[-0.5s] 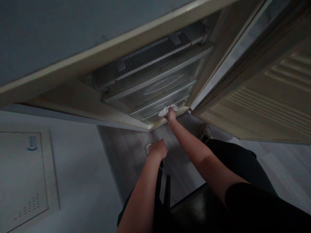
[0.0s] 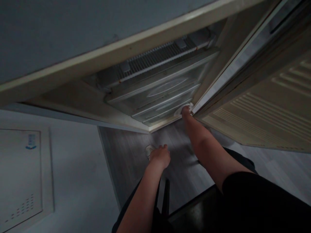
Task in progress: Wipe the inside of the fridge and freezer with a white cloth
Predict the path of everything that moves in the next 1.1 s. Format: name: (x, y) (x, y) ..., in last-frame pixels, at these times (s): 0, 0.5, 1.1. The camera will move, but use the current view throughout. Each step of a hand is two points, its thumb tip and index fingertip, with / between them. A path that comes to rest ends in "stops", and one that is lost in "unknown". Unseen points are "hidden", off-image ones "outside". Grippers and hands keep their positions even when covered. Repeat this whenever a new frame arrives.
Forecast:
white cloth: hidden (149, 124) (206, 138)
left hand: (169, 151)/(167, 149) (158, 149)/(158, 149) (203, 131)/(202, 134)

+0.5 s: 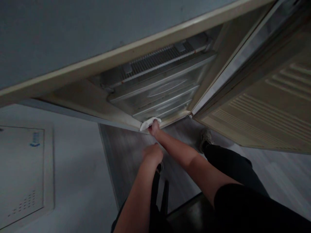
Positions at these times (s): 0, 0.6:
white cloth: (149, 124) (204, 137)
left hand: (157, 148)/(158, 148) (201, 131)/(201, 133)
right hand: (150, 114)/(149, 116) (208, 138)/(207, 140)

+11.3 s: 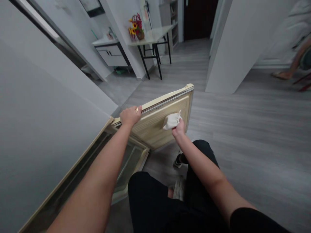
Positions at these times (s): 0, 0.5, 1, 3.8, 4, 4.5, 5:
white cloth: hidden (178, 104) (177, 106) (190, 202) (173, 185) (181, 184) (182, 185)
small freezer door with ribbed cream lining: (158, 121) (162, 127) (167, 125) (119, 176) stops
large white fridge door: (41, 110) (41, 110) (41, 110) (41, 110) (41, 110) (41, 110) outside
black rolling chair with worn seat: (178, 191) (178, 191) (205, 211) hidden hidden hidden hidden
left hand: (140, 107)/(137, 111) (162, 157)/(158, 151) (207, 201)/(192, 191) outside outside outside unknown

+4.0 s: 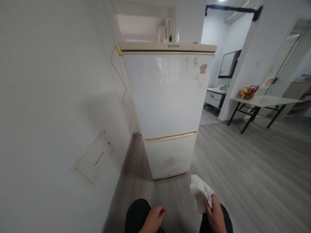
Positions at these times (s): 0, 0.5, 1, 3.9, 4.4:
white cloth: (201, 192) (201, 205) (200, 208) hidden hidden
large white fridge door: (168, 96) (168, 96) (170, 93) (251, 107) (251, 107)
left hand: (164, 213)/(166, 215) (157, 209)/(157, 207) (139, 127)/(131, 125) unknown
right hand: (205, 202)/(205, 197) (203, 207)/(203, 203) (202, 212)/(202, 208) (308, 180)/(294, 175) unknown

